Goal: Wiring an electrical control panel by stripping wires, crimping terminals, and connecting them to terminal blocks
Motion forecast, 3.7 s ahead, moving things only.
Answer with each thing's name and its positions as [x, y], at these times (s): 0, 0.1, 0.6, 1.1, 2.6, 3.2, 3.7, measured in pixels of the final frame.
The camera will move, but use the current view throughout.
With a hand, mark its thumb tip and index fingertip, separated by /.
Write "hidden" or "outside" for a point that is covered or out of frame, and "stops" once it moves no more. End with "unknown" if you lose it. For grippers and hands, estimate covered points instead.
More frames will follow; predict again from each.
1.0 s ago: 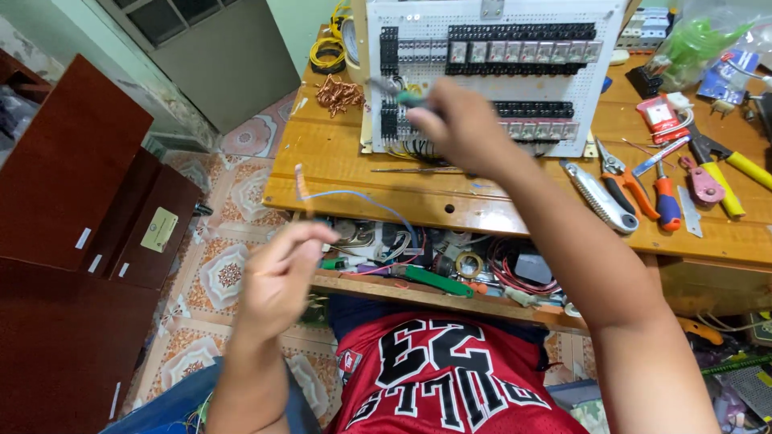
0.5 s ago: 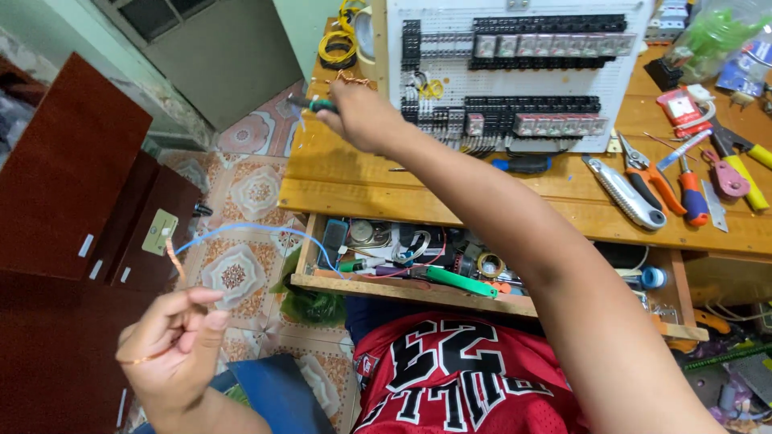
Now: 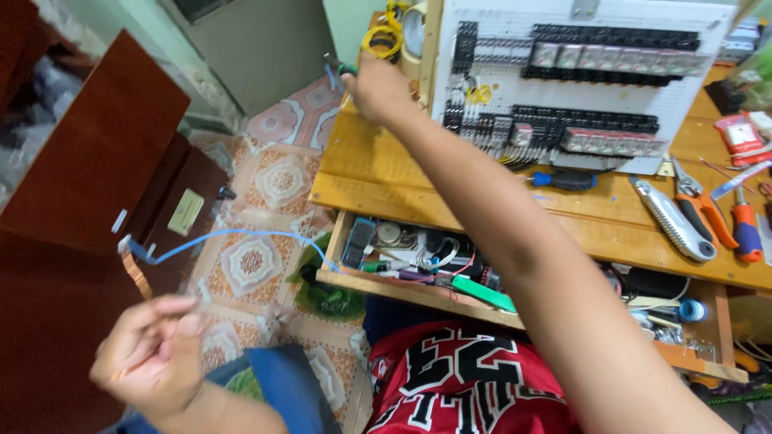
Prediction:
green-handled pliers: [340, 70] [340, 67] [337, 76] [452, 190] [553, 221] stops
blue wire with stripped copper end: [147, 258] [135, 261] [156, 221] [280, 160] [583, 148] [559, 165] [545, 197]
left hand: [193, 312]/[182, 299] [167, 314]/[164, 303] [198, 259]/[187, 252] [274, 218]/[262, 227] [535, 176]/[522, 188] [505, 169]/[502, 169] [530, 208]/[534, 213]
right hand: [343, 76]/[359, 79] [340, 75]/[364, 71] [334, 82]/[354, 82] [456, 206]/[466, 195] [632, 159]/[618, 109] [574, 170]/[572, 164] [577, 175]/[570, 179]

